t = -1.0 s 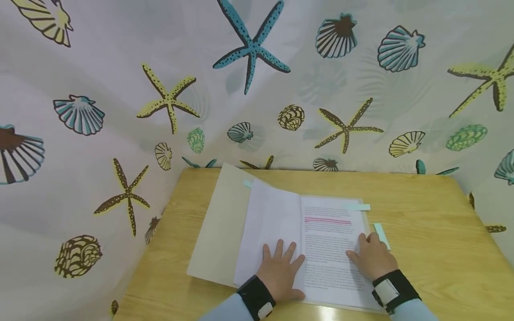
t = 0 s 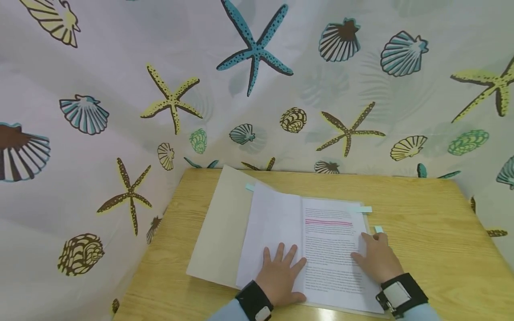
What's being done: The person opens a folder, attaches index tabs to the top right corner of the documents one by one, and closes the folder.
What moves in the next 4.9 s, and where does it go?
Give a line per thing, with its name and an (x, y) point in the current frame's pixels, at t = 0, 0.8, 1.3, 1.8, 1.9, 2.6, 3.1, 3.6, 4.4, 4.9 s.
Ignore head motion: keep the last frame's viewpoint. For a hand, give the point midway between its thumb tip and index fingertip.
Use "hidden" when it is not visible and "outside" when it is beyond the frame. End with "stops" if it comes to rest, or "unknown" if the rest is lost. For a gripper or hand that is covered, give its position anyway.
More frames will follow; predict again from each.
document page with pink highlight: (337, 251) (340, 249) (337, 249) (321, 240) (317, 239) (279, 239) (278, 239) (277, 241) stops
left hand: (306, 273) (316, 274) (318, 272) (311, 251) (305, 247) (287, 233) (278, 235) (277, 238) (319, 230) (316, 235)
right hand: (355, 240) (364, 246) (356, 239) (329, 238) (323, 238) (298, 248) (296, 253) (294, 255) (298, 251) (301, 256)

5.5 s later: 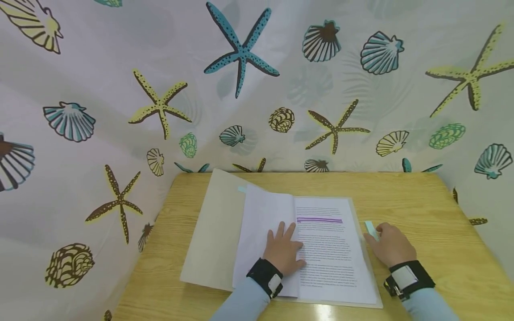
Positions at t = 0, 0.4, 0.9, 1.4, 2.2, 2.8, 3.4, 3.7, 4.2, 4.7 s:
pad of light blue index tabs: (372, 231) (373, 232) (350, 234) (326, 254) (322, 243) (320, 244) (321, 239) (331, 241) stops
single light blue index tab: hidden hidden hidden hidden hidden hidden hidden (325, 247) (317, 240) (316, 242)
left hand: (304, 249) (304, 246) (318, 236) (315, 231) (321, 237) (319, 241) (320, 236) (324, 238) (318, 238) (314, 236)
right hand: (365, 230) (370, 234) (350, 236) (323, 252) (326, 239) (323, 239) (322, 236) stops

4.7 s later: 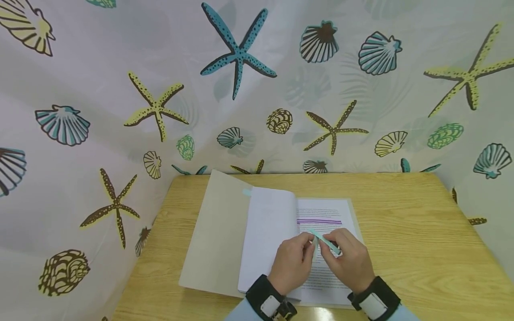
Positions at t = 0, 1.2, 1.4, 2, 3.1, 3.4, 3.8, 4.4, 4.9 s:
pad of light blue index tabs: (328, 243) (335, 233) (347, 229) (369, 226) (373, 233) stops
right hand: (321, 236) (332, 229) (343, 223) (371, 226) (342, 227) (312, 236) (313, 237) (311, 240) (313, 233)

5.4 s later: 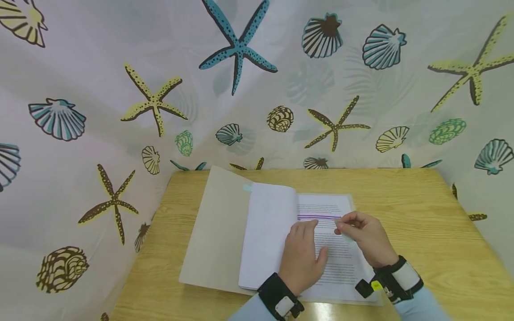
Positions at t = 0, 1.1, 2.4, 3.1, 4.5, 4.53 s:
single light blue index tab: (347, 226) (342, 199) hidden hidden hidden hidden
left hand: (321, 229) (338, 228) (338, 230) unknown
right hand: (335, 219) (337, 197) (335, 198) stops

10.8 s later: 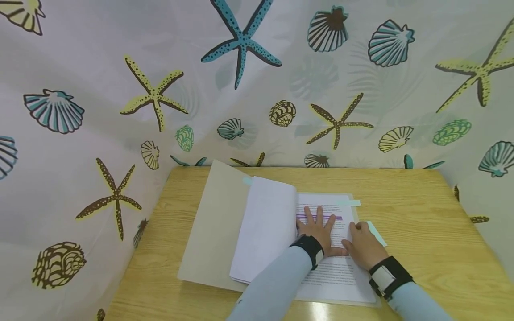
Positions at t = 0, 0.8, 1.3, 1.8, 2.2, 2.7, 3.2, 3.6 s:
document page with purple highlight: (332, 244) (332, 244) (332, 242) (329, 243) (330, 242) (326, 242) (314, 241) (304, 234)
single light blue index tab: (349, 202) (349, 202) (349, 202) (346, 203) (346, 191) (333, 187) (312, 178) (299, 174)
left hand: (338, 230) (313, 273) (307, 277) (308, 279) (304, 271) (309, 271) (305, 261) (286, 235)
right hand: (345, 229) (346, 227) (346, 227) (345, 228) (350, 222) (340, 221) (326, 223) (309, 227)

